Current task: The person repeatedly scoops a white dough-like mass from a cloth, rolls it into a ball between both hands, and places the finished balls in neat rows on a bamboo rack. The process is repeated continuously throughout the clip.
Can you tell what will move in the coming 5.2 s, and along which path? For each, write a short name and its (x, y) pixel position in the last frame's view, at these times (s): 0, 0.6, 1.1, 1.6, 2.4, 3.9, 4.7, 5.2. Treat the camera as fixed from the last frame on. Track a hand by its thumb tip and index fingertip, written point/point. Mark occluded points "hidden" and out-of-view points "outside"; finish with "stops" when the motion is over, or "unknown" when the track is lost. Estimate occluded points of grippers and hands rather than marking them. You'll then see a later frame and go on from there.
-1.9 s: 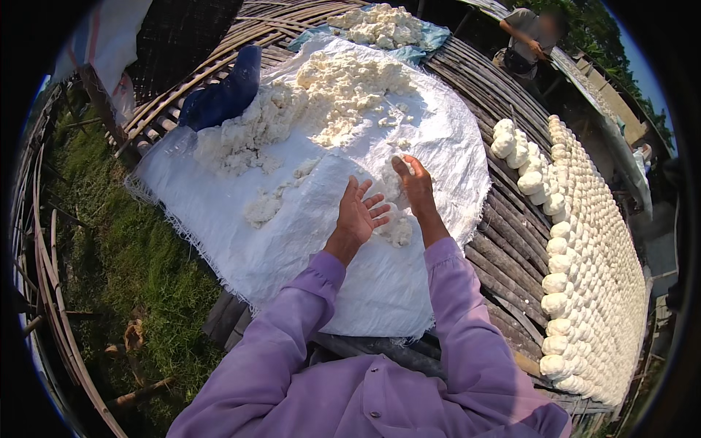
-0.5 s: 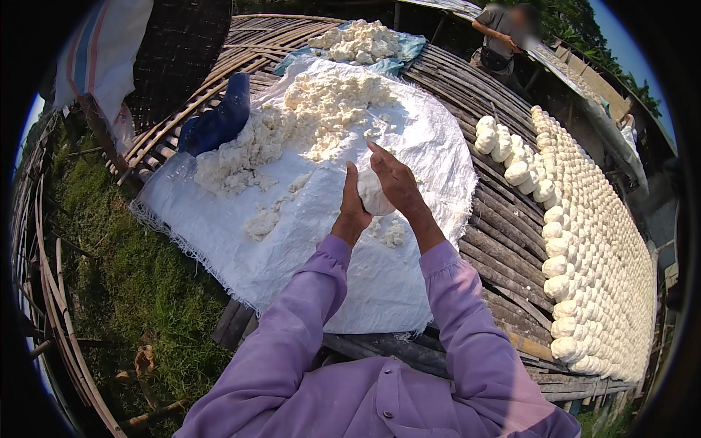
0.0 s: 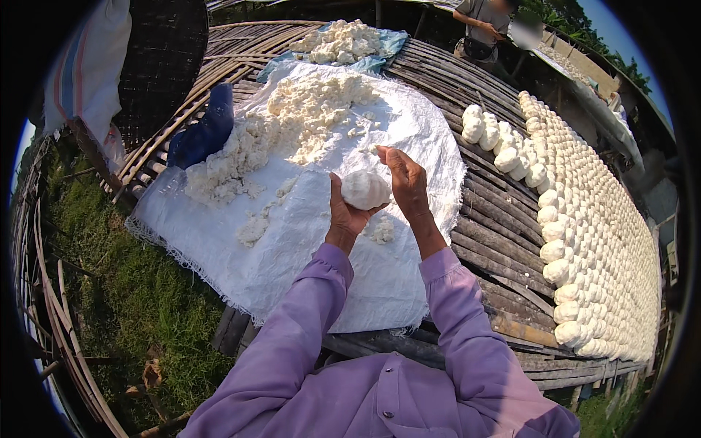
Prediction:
white dough ball: (365, 189) (374, 190) (387, 193) (406, 201) (456, 198) (456, 172) (468, 167) (489, 152)
left hand: (331, 173)/(366, 172) (345, 169)/(377, 171) (354, 173)/(389, 175) (375, 182)/(407, 184) (404, 186)/(433, 190) (426, 154)/(451, 164) (439, 143)/(451, 160) (392, 149)/(391, 150)
right hand: (392, 155)/(380, 152) (423, 158)/(412, 140) (446, 162)/(429, 143) (465, 177)/(442, 160) (495, 187)/(460, 176) (485, 150)/(460, 151) (476, 160)/(482, 150) (484, 145)/(497, 138)

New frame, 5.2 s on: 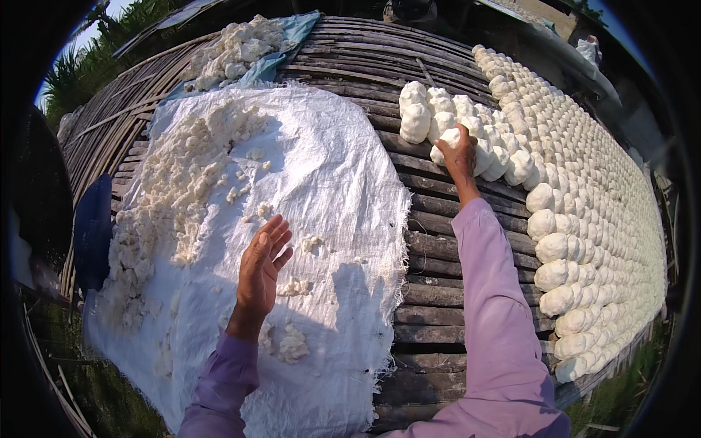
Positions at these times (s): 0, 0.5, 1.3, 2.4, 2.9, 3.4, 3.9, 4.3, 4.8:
white dough ball: hidden hidden (114, 298) (141, 309) (164, 316) (188, 309) (184, 313) (187, 305) (202, 321)
left hand: (261, 238)/(278, 219) (139, 339)/(147, 320) (109, 315)/(119, 301) (124, 311)/(132, 293) (147, 308)/(158, 289) (165, 313)/(174, 289) (155, 312)/(173, 283) (152, 312)/(181, 280) (168, 311)/(204, 278)
right hand: (436, 142)/(455, 125) (372, 137)/(374, 137) (114, 303)/(121, 277) (130, 313)/(136, 294) (135, 307)/(152, 290) (185, 271)/(193, 275) (128, 294)/(152, 244) (158, 302)/(168, 280) (187, 314)/(189, 287)

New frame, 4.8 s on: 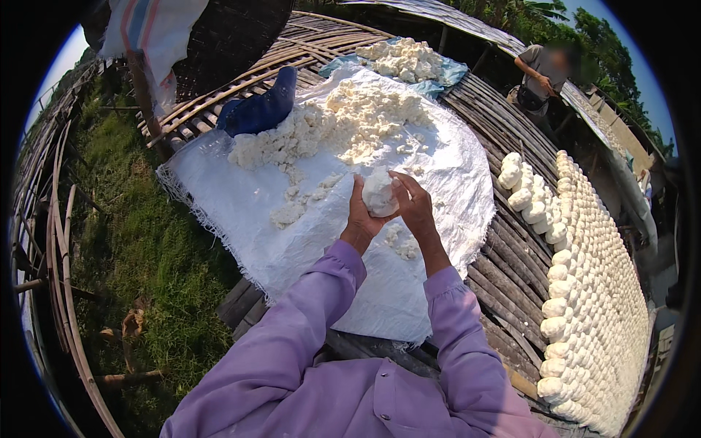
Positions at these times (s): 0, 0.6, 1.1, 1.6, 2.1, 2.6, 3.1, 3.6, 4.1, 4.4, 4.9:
white dough ball: (379, 193) (412, 211) (425, 212) (426, 211) (439, 207) (458, 201) (484, 189) (494, 184) (506, 190) (513, 187) (505, 183)
left hand: (352, 174)/(385, 174) (382, 185)/(410, 191) (394, 190)/(420, 195) (396, 192)/(425, 195) (407, 188)/(436, 195) (419, 184)/(442, 196) (441, 171)/(462, 182) (456, 166)/(475, 183) (454, 173)/(453, 176) (395, 162)/(394, 160) (333, 180)/(324, 174)
right hand: (402, 174)/(398, 166) (444, 177)/(433, 173) (451, 187)/(439, 182) (455, 191)/(440, 187) (475, 193)/(452, 188) (488, 194)/(465, 187) (505, 187)/(486, 178) (513, 179)/(496, 173) (511, 182)/(511, 185) (510, 182)/(520, 180) (498, 163)/(505, 159)

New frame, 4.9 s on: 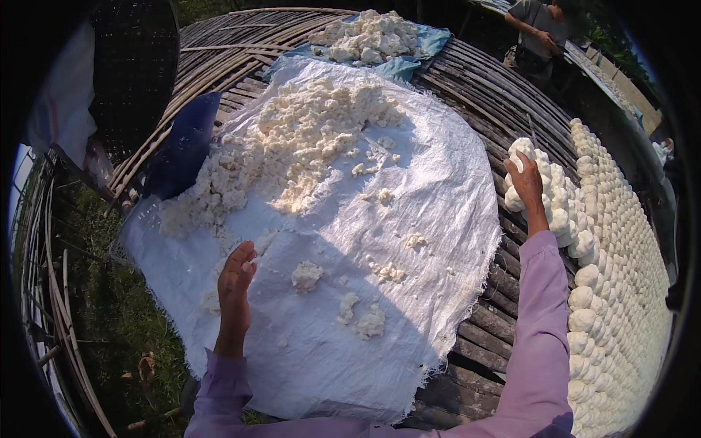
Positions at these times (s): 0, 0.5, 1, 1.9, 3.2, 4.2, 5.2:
white dough ball: hidden hidden (223, 190) (218, 228) (258, 233) (316, 257) (398, 314)
left hand: (247, 263)/(247, 243) (199, 224)/(206, 213) (203, 193)/(224, 191) (184, 223)/(215, 211) (220, 223)/(260, 209) (277, 238)/(320, 230) (366, 278)/(413, 272)
right hand: (502, 164)/(512, 154) (234, 190)/(248, 171) (221, 194)/(235, 181) (219, 242)/(223, 215) (236, 194)/(243, 188) (333, 236)/(325, 224) (451, 300)/(431, 276)

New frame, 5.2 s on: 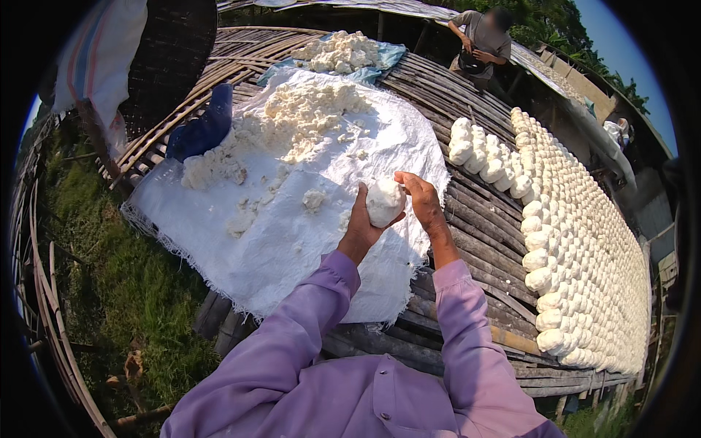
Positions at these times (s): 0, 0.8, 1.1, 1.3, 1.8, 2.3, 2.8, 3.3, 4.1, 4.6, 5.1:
white dough ball: (384, 203) (449, 213) (433, 216) (452, 213) (453, 214) (461, 208) (463, 204) (476, 197) (521, 204) stops
left hand: (360, 180)/(389, 182) (403, 189)/(437, 200) (405, 192)/(434, 197) (419, 191)/(449, 200) (433, 192)/(452, 201) (444, 187)/(464, 197) (446, 183)/(464, 195) (460, 179)/(467, 193) (315, 197)/(305, 191) (293, 230)/(279, 213) (296, 247)/(282, 223)
right hand: (415, 172)/(401, 169) (466, 190)/(448, 189) (484, 193)/(468, 185) (484, 193)/(466, 191) (473, 194)/(460, 199) (477, 191)/(468, 191) (481, 189)/(470, 188) (469, 202)/(486, 194) (515, 201)/(532, 202) (338, 173)/(334, 171) (294, 128)/(313, 120)

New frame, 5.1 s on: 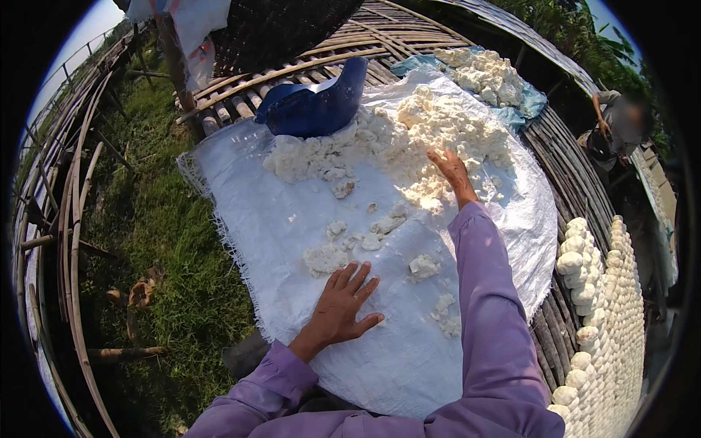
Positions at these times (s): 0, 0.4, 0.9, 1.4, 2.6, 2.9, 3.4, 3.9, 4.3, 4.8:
white dough ball: hidden (418, 180) (397, 195) (368, 210) (385, 227) (392, 245) (407, 250) (441, 279) (436, 282) (458, 298)
left hand: (380, 317)/(376, 279) (373, 310)/(375, 277) (369, 288)/(371, 282) (372, 289)/(374, 287) (347, 204)/(392, 205) (365, 218)/(398, 219) (373, 212)/(424, 215) (415, 238)/(456, 242) (411, 253)/(449, 257) (438, 265)/(473, 274)
right hand: (427, 153)/(448, 149) (407, 175)/(421, 164) (385, 179)/(403, 173) (358, 198)/(372, 179) (401, 217)/(405, 203) (416, 239)/(416, 223) (420, 228)/(422, 215) (486, 265)/(477, 243) (513, 309)/(510, 272) (518, 335)/(522, 293)

